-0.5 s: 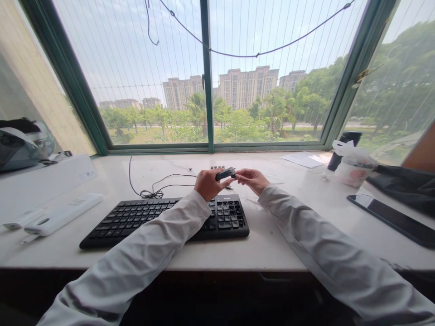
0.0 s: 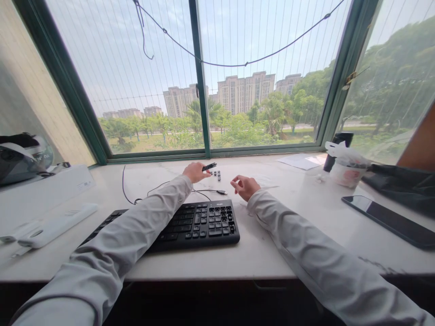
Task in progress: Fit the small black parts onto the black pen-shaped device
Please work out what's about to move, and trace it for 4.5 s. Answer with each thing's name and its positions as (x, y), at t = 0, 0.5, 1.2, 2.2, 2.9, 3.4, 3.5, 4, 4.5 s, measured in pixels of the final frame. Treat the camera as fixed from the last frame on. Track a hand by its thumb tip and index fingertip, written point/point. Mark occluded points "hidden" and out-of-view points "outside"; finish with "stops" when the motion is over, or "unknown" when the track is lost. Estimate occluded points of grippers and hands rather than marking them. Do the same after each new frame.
black pen-shaped device: (208, 167) (214, 172) (216, 172) (215, 172) (215, 172) (214, 164) (210, 157) (193, 171) (195, 175)
left hand: (212, 175)/(208, 174) (215, 179)/(212, 177) (217, 178)/(213, 176) (216, 177)/(212, 175) (216, 177)/(212, 175) (218, 169)/(213, 172) (218, 161)/(214, 167) (203, 164)/(198, 173) (204, 169)/(203, 178)
right hand: (231, 182)/(232, 185) (231, 187)/(232, 187) (231, 188)/(232, 188) (230, 188)/(232, 189) (230, 189)/(232, 190) (231, 189)/(232, 189) (229, 187)/(230, 189) (216, 189)/(212, 199) (213, 200)/(215, 209)

